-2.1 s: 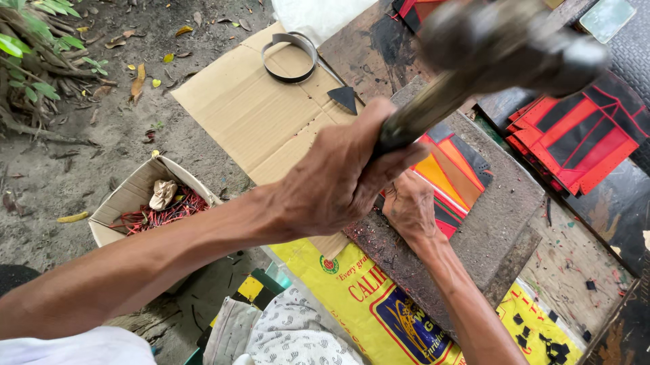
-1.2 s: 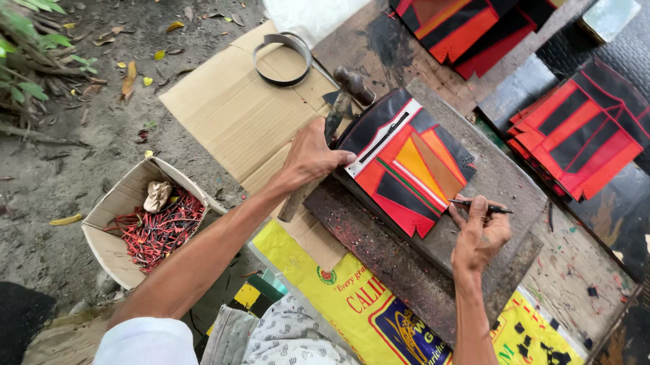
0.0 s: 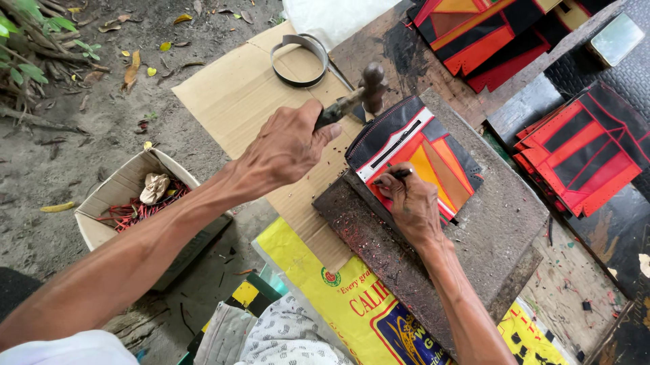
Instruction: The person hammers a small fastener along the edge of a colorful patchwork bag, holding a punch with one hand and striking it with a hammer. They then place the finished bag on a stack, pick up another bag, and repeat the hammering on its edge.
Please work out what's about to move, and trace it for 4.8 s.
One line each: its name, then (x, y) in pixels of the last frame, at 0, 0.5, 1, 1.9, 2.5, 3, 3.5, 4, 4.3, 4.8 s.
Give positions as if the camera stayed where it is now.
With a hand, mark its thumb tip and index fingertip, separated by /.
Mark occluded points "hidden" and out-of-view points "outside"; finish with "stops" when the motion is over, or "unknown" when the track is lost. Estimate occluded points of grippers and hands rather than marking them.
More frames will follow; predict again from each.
ball-peen hammer: (330, 114) (341, 151) (404, 143) (362, 156) (357, 155) (381, 165) (370, 166) (358, 180) (368, 170) (328, 178)
slim dark metal punch: (396, 174) (393, 174) (387, 179) (386, 171) (392, 173) (388, 177) (384, 174) (418, 176) (410, 196) (399, 183)
left hand: (338, 128)/(313, 132) (347, 166)/(317, 163) (398, 167)/(374, 155) (361, 175)/(336, 168) (363, 173)/(331, 164) (384, 180)/(357, 170) (379, 181)/(349, 173) (348, 192)/(339, 185) (349, 186)/(341, 184) (328, 190)/(310, 192)
right hand: (389, 174)/(386, 176) (383, 174)/(384, 175) (382, 173)/(384, 173) (376, 173)/(384, 170) (383, 175)/(385, 174) (379, 178)/(383, 176) (378, 177)/(384, 170) (420, 170)/(413, 174) (404, 195)/(402, 194) (395, 184)/(394, 186)

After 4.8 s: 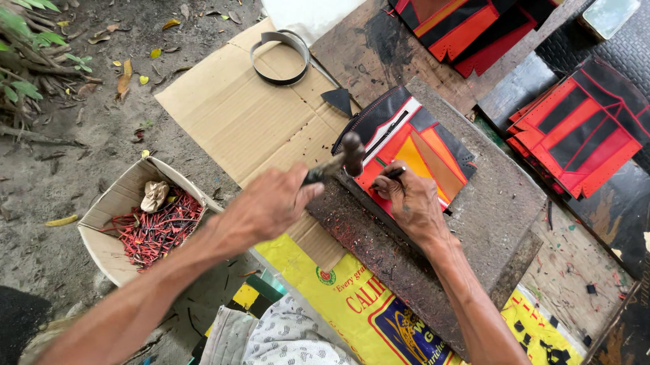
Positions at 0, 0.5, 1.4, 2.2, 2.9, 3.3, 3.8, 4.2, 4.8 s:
ball-peen hammer: (317, 175) (306, 231) (315, 216) (355, 171) (339, 155) (335, 171) (342, 179) stops
slim dark metal punch: (390, 175) (388, 180) (435, 214) (403, 194) (389, 187) (387, 189) (408, 199) (407, 205) (399, 203)
left hand: (317, 187)/(299, 190) (313, 240)/(299, 245) (320, 229)/(308, 219) (354, 183)/(337, 174) (338, 169)/(319, 164) (331, 185)/(316, 178) (337, 196)/(318, 188) (335, 192)/(318, 185) (338, 189)/(320, 183)
right hand: (386, 176)/(386, 179) (387, 182)/(382, 183) (430, 209)/(425, 209) (393, 191)/(392, 191) (380, 189)/(384, 188) (376, 191)/(381, 190) (394, 198)/(393, 196) (395, 205)/(392, 204) (385, 201)/(390, 201)

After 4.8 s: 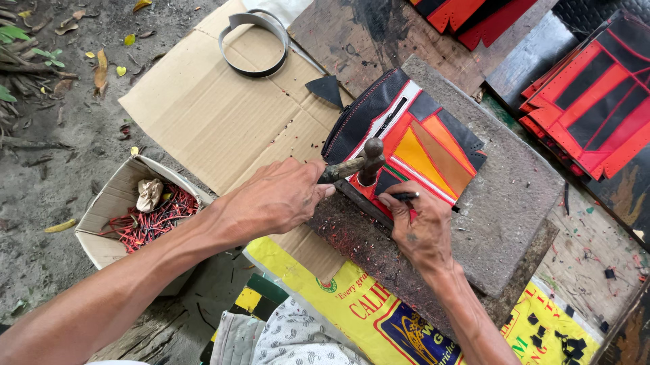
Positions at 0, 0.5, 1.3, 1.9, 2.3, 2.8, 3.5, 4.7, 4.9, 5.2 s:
ball-peen hammer: (334, 171) (310, 160) (309, 170) (309, 172) (344, 175) (375, 185) (352, 188) (327, 172) (327, 172) (308, 172)
slim dark metal punch: (400, 196) (395, 190) (401, 196) (400, 200) (391, 187) (388, 182) (384, 178) (393, 171) (391, 170) (384, 168)
left hand: (331, 188)/(311, 182) (313, 175)/(291, 175) (307, 186)/(283, 189) (307, 189)/(285, 190) (341, 200)/(322, 194) (364, 205)/(337, 193) (363, 193)/(333, 186) (329, 190)/(307, 185) (330, 191)/(309, 185) (306, 190)/(288, 190)
right hand: (385, 195)/(390, 194) (380, 191)/(387, 190) (389, 196)/(391, 193) (386, 200)/(390, 194) (378, 190)/(386, 185) (378, 184)/(380, 177) (374, 179)/(382, 173) (390, 174)/(385, 171) (383, 176)/(383, 172) (378, 171)/(376, 173)

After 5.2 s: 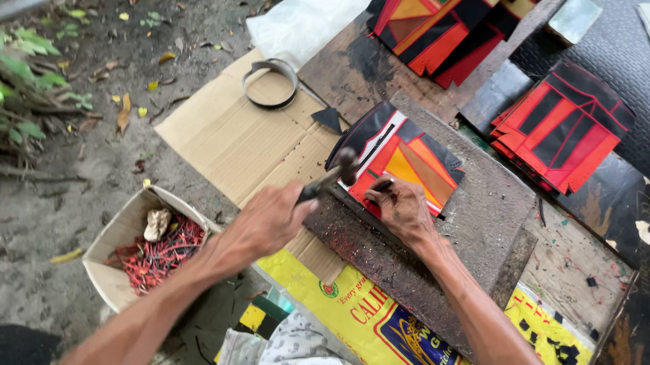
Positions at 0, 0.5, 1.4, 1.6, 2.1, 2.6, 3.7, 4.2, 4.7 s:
ball-peen hammer: (313, 189) (287, 255) (289, 261) (290, 261) (290, 261) (289, 259) (346, 196) (353, 185) (334, 180)
left hand: (312, 204)/(295, 205) (292, 269)/(275, 269) (295, 270)/(279, 273) (297, 272)/(282, 273) (298, 270)/(280, 275) (297, 269)/(281, 273) (348, 213)/(331, 206) (358, 201)/(332, 195) (337, 192)/(318, 189)

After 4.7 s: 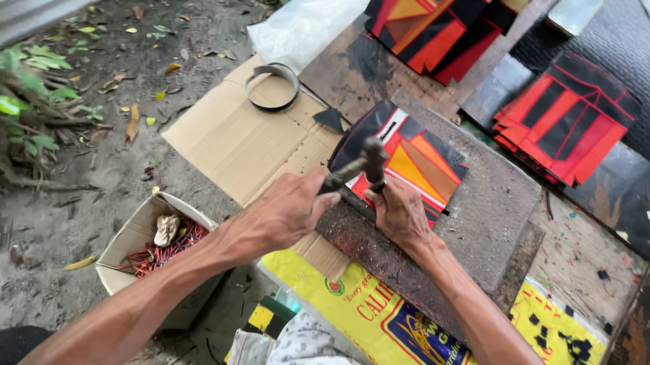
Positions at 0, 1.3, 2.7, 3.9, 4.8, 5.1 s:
ball-peen hammer: (336, 179) (309, 148) (353, 177) (328, 187) (367, 176) (383, 148)
slim dark metal punch: (375, 189) (393, 197) (378, 186) (392, 189) (383, 189) (383, 189)
patchwork bag with white zipper strip and orange panels: (399, 165) (389, 158) (382, 156) stops
left hand: (339, 191)/(321, 188) (335, 155)/(313, 150) (358, 189)/(332, 187) (331, 200)/(314, 199) (362, 184)/(344, 181) (392, 165)/(370, 157)
right hand: (368, 190)/(376, 185) (383, 196)/(383, 196) (367, 189)/(373, 185) (382, 189)/(384, 191) (375, 192)/(379, 189) (378, 189)/(380, 184)

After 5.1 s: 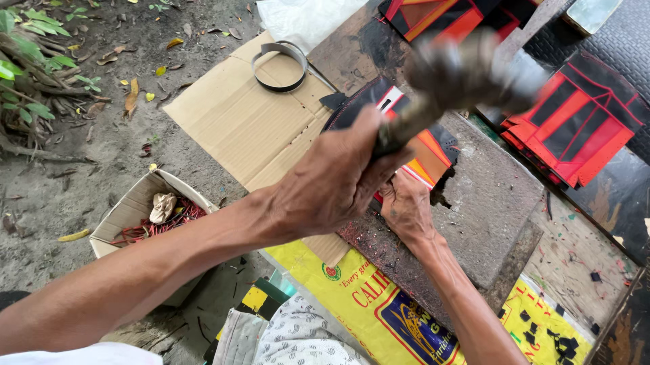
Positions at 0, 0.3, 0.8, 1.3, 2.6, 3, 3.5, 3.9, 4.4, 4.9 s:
ball-peen hammer: (396, 132) (340, 163) (333, 173) (333, 173) (330, 181) (340, 195) (345, 213) (328, 191) (338, 195) (387, 180)
slim dark metal punch: (386, 179) (385, 179) (402, 184) (398, 184) (457, 199) (450, 201) (417, 192) (412, 194) (413, 194) (403, 194)
left hand: (404, 150)/(381, 141) (339, 181)/(320, 179) (334, 189)/(316, 184) (333, 190)/(315, 184) (337, 192)/(323, 185) (340, 205)/(326, 198) (335, 219)/(325, 211) (331, 205)/(316, 200) (341, 210)/(318, 202) (381, 193)/(362, 186)
right hand: (381, 178)/(384, 173) (377, 180)/(383, 178) (393, 182)/(392, 185) (389, 186)/(390, 188) (458, 186)/(449, 193) (451, 194)/(444, 197) (409, 189)/(405, 193) (403, 195)/(402, 195) (402, 195)/(402, 195) (394, 198)/(397, 194)

